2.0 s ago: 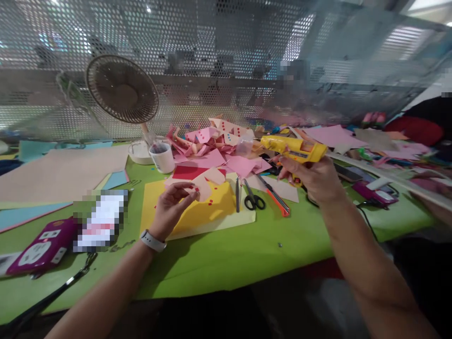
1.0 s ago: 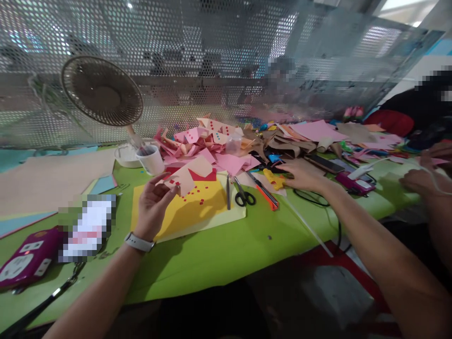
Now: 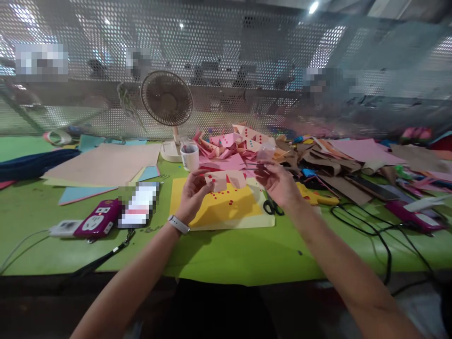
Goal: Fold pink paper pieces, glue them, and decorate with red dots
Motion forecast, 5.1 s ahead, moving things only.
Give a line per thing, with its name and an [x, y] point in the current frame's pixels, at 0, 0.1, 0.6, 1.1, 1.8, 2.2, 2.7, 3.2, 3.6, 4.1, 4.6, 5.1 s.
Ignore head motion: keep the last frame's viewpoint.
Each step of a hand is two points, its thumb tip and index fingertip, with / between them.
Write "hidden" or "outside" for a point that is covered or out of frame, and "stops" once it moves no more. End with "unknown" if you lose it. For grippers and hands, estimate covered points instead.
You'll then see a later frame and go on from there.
pale pink paper strip with red dots: [226, 180] [227, 180] [229, 187] [230, 187] [231, 189] [232, 188] [235, 191] [243, 197] [242, 201] [243, 199] [223, 172] [221, 164]
metal tweezers: [263, 172] [261, 173] [269, 184] [260, 189] [252, 189] [251, 189] [263, 183] [252, 189] [248, 190] [252, 188] [268, 184] [255, 190]
left hand: [214, 183]/[209, 173] [214, 183]/[209, 176] [216, 188]/[209, 182] [217, 189]/[211, 183] [220, 191]/[214, 185] [221, 192]/[214, 186] [221, 192]/[214, 186] [226, 197]/[219, 189] [223, 192]/[218, 180] [218, 186]/[224, 186] [210, 176]/[206, 173] [210, 178]/[203, 169]
right hand: [265, 167]/[262, 164] [261, 165]/[257, 165] [250, 181]/[246, 173] [251, 182]/[244, 188] [245, 182]/[241, 189] [244, 182]/[241, 188] [259, 175]/[250, 178] [239, 188]/[233, 181] [234, 191]/[233, 185] [238, 188]/[235, 184] [263, 174]/[256, 163] [264, 195]/[254, 185]

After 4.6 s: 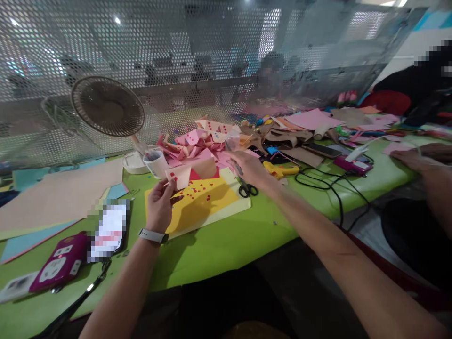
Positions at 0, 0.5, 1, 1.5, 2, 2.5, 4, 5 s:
yellow hot glue gun: [277, 170] [277, 170] [277, 170] [277, 170] [277, 170] [277, 170] [274, 171] [216, 172]
metal tweezers: [236, 171] [229, 181] [229, 181] [229, 181] [229, 181] [229, 181] [229, 181] hidden
right hand: [229, 164]/[221, 155] [237, 182]/[227, 176] [231, 205]/[227, 205] [231, 206]/[227, 205] [231, 205]/[226, 205] [231, 206]/[227, 206] [283, 175]/[277, 168] [220, 183]/[218, 182]

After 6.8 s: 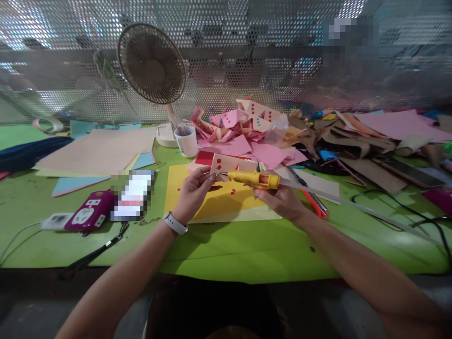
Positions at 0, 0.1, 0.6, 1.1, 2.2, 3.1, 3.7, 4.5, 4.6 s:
pale pink paper strip with red dots: [234, 165] [235, 165] [235, 165] [235, 166] [236, 166] [220, 152] [216, 149] [207, 145] [208, 146]
yellow hot glue gun: [254, 180] [252, 181] [252, 183] [250, 183] [250, 184] [329, 172] [327, 180] [331, 185] [331, 185]
left hand: [218, 175]/[216, 169] [218, 175]/[217, 171] [219, 175]/[217, 172] [219, 175]/[216, 172] [220, 175]/[217, 172] [203, 166]/[198, 161] [200, 163]/[194, 158] [191, 159]/[187, 157] [192, 159]/[188, 157]
right hand: [254, 191]/[253, 182] [254, 192]/[253, 183] [256, 191]/[252, 182] [255, 193]/[251, 183] [256, 193]/[251, 183] [332, 182]/[324, 173] [338, 183]/[328, 174] [269, 173]/[271, 171] [270, 171]/[270, 161]

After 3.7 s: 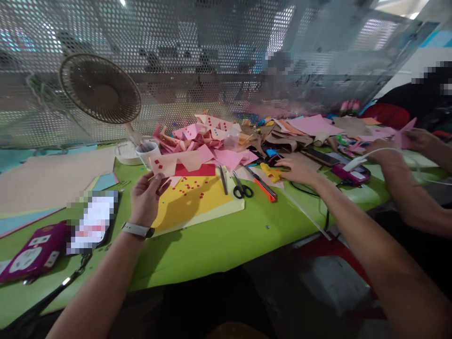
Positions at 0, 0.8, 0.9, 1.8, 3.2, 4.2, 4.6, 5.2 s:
pale pink paper strip with red dots: [178, 161] [169, 158] [169, 160] [172, 161] [179, 166] [181, 166] [183, 167] [184, 169]
metal tweezers: hidden [228, 168] [229, 170] [214, 169] [216, 181] [215, 181] [215, 181] [222, 176]
left hand: [163, 175]/[158, 172] [155, 173]/[151, 172] [155, 173]/[152, 172] [159, 174]/[156, 173] [167, 177]/[163, 176] [167, 179]/[164, 177] [168, 179]/[165, 178] [172, 181]/[168, 180]
right hand: [280, 173]/[274, 168] [230, 174]/[231, 173] [229, 172]/[229, 165] [207, 173]/[207, 175] [205, 186]/[204, 187] [205, 187]/[202, 187] [205, 187]/[202, 187] [205, 180]/[202, 178]

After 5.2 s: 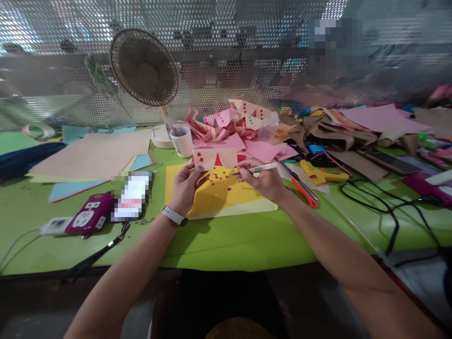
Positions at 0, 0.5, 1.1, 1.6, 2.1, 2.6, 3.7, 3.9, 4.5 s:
pale pink paper strip with red dots: [216, 156] [231, 164] [233, 166] stops
metal tweezers: [258, 169] [253, 182] [251, 186] [252, 187] [253, 181] [259, 176] [260, 167] [260, 169] [261, 171]
left hand: [203, 168]/[199, 166] [219, 177]/[213, 174] [219, 177]/[214, 175] [219, 177]/[213, 172] [220, 179]/[205, 161] [220, 176]/[215, 172] [221, 178]/[213, 172] stops
right hand: [238, 171]/[234, 168] [237, 176]/[229, 174] [234, 180]/[226, 177] [234, 181]/[227, 179] [236, 177]/[231, 175] [241, 172]/[237, 169] [241, 165]/[242, 156] [240, 166]/[241, 154] [240, 170]/[242, 158]

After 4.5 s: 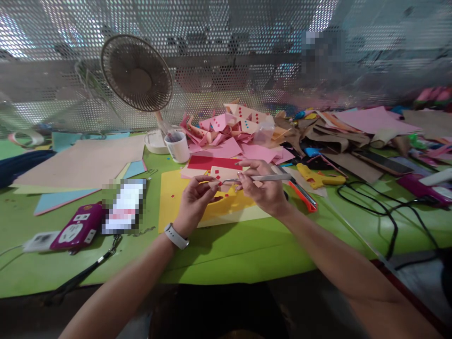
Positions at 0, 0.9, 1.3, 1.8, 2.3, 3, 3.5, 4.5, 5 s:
pale pink paper strip with red dots: [232, 175] [232, 177] [234, 183] [231, 185] [231, 187] [216, 175] [212, 174] [172, 169] [178, 170]
metal tweezers: [259, 178] [259, 180] [254, 170] [247, 177] [244, 180] [255, 166] [255, 173] [243, 191] [243, 191]
small red paper dot: hidden hidden hidden hidden hidden hidden [192, 175] [156, 176] [161, 174]
left hand: [220, 187]/[213, 181] [221, 188]/[213, 182] [220, 187]/[211, 174] [221, 188]/[208, 173] [218, 184]/[208, 174] [198, 174]/[189, 161] [218, 186]/[218, 176] [189, 168]/[187, 170] [194, 171]/[191, 173]
right hand: [238, 177]/[239, 165] [236, 181]/[234, 166] [239, 170]/[234, 162] [230, 181]/[228, 172] [229, 183]/[226, 172] [237, 171]/[238, 161] [231, 175]/[232, 168] [290, 182]/[281, 176] unknown

